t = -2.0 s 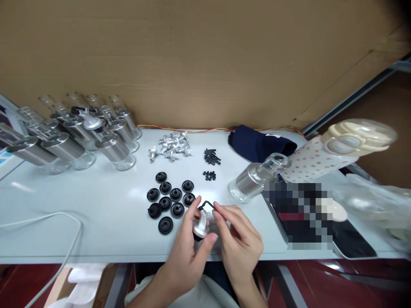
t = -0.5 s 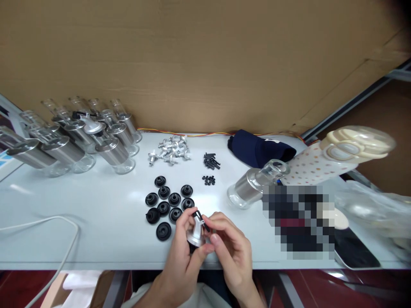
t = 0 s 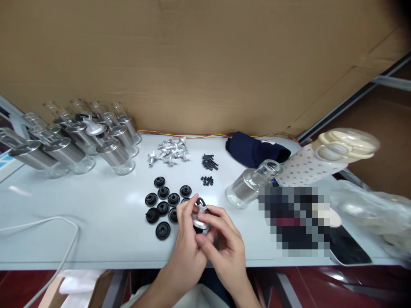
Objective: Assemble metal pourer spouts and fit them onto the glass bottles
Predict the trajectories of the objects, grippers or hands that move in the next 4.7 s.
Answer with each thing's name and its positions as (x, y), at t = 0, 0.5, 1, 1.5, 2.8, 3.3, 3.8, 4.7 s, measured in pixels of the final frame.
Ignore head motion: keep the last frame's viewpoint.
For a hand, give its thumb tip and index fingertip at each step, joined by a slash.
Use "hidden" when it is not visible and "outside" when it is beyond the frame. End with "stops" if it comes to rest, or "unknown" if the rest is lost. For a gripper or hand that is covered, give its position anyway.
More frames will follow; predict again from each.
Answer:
metal pourer spout with black lever: (201, 218) (211, 210) (286, 156) (261, 185) (244, 224) (101, 190) (54, 133) (63, 129)
glass bottle with steel sleeve: (247, 186) (247, 186) (247, 186) (225, 211) (220, 231) (155, 207) (83, 165) (87, 157)
left hand: (207, 226)/(195, 196) (208, 228)/(194, 195) (211, 231)/(210, 208) (216, 234)/(203, 201) (237, 252)/(219, 207) (157, 217)/(127, 188) (91, 158)/(62, 148) (94, 148)/(70, 140)
right hand: (197, 231)/(196, 217) (213, 219)/(206, 207) (260, 169)/(281, 147) (236, 199)/(248, 183) (227, 230)/(227, 225) (264, 246)/(301, 225) (231, 219)/(239, 201) (226, 218)/(231, 201)

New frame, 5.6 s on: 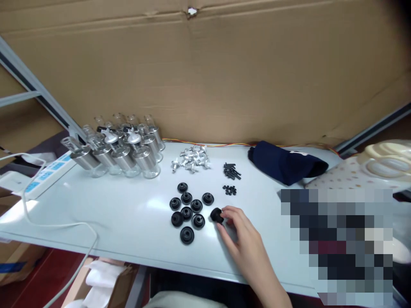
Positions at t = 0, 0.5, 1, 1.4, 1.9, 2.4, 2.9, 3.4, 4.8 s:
black rubber stopper: (217, 215) (218, 217) (227, 207) (217, 173) (200, 172) (187, 177) (194, 184) stops
silver metal spout: hidden hidden hidden hidden hidden hidden (177, 166) (203, 181) (213, 177)
right hand: (222, 222)/(219, 218) (223, 224)/(218, 214) (230, 214)/(235, 215) (215, 181)/(224, 174) (237, 160)/(233, 162) (234, 167)/(229, 169) (231, 170)/(226, 171) (216, 178)/(214, 173) (224, 184)/(217, 185)

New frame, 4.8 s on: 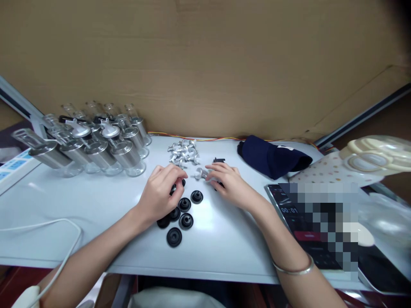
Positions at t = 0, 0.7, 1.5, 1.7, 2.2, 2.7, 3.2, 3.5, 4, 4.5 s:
silver metal spout: (202, 174) (203, 175) (204, 183) (208, 185) (205, 189) (197, 181) (199, 182) (199, 182) (202, 187) (204, 189)
small black spout tip: hidden hidden hidden hidden hidden hidden hidden hidden (223, 183) (217, 169)
left hand: (179, 178)/(186, 181) (178, 177)/(187, 177) (194, 192)/(203, 183) (199, 197)/(205, 186) (204, 203)/(209, 186) (196, 191)/(200, 184) (199, 193)/(203, 186) (200, 195)/(202, 185) (202, 200)/(203, 192) (200, 199)/(206, 193)
right hand: (213, 180)/(205, 182) (212, 183)/(207, 182) (211, 183)/(209, 183) (211, 183)/(211, 183) (209, 183)/(210, 184) (230, 165)/(222, 167) (235, 177)/(228, 179) (236, 181)/(226, 184) (230, 184)/(220, 185) (218, 171)/(218, 171)

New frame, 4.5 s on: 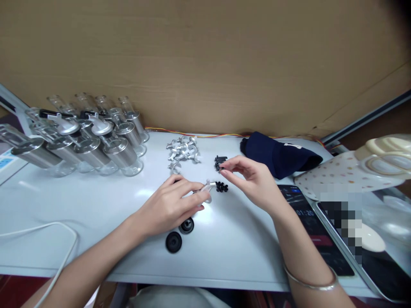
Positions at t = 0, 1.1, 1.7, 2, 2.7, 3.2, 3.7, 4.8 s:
silver metal spout: (206, 192) (208, 188) (210, 201) (210, 204) (208, 198) (209, 202) (207, 194) (205, 190)
small black spout tip: (220, 169) (218, 181) (221, 191) (223, 193) (219, 186) (220, 193) hidden (202, 178)
left hand: (201, 203)/(208, 197) (204, 205)/(211, 194) (207, 214)/(212, 205) (206, 213)/(210, 203) (204, 209)/(207, 199) (205, 211)/(206, 201) (203, 204)/(208, 199) (205, 212)/(210, 199)
right hand: (222, 172)/(221, 172) (219, 180)/(201, 174) (220, 187)/(206, 193) (223, 190)/(210, 194) (219, 187)/(203, 189) (219, 190)/(205, 193) (214, 181)/(209, 183) (202, 185)/(204, 191)

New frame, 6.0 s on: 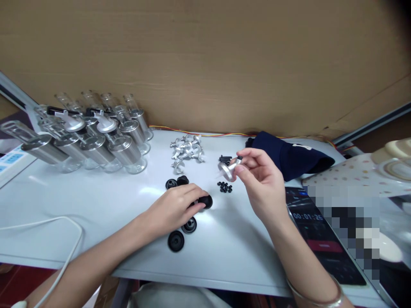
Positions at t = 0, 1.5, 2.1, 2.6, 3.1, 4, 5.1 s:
black rubber stopper: (205, 201) (195, 180) (199, 184) (202, 190) (199, 182) (205, 187) (203, 199)
silver metal spout: (227, 169) (210, 180) (211, 184) (211, 190) (205, 181) (206, 179) (202, 190)
left hand: (203, 202)/(209, 198) (194, 188)/(198, 175) (195, 189)/(201, 181) (200, 194)/(206, 188) (196, 186)/(201, 182) (201, 190)/(203, 179) (199, 205)/(202, 193)
right hand: (234, 163)/(237, 158) (214, 180)/(213, 184) (213, 182)/(213, 190) (212, 186)/(211, 194) (208, 180)/(206, 179) (206, 193)/(202, 183) (204, 210)/(204, 196)

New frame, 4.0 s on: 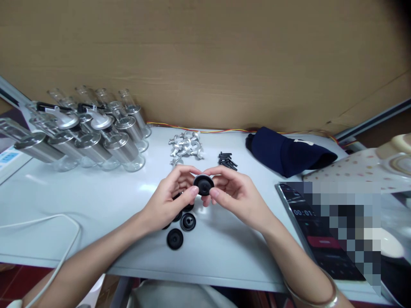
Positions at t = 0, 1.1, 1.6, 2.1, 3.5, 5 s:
black rubber stopper: (204, 185) (201, 197) (199, 200) (199, 200) (199, 184) (195, 185)
silver metal spout: (204, 176) (201, 188) (199, 192) hidden (199, 174) (198, 177)
left hand: (199, 188)/(201, 177) (198, 203)/(201, 191) (195, 209)/(197, 196) (195, 208)/(201, 197) (197, 191)/(202, 175) (194, 193)/(197, 164)
right hand: (204, 191)/(200, 180) (202, 208)/(202, 193) (205, 211)/(205, 201) (205, 209)/(201, 200) (204, 191)/(205, 179) (240, 170)/(238, 171)

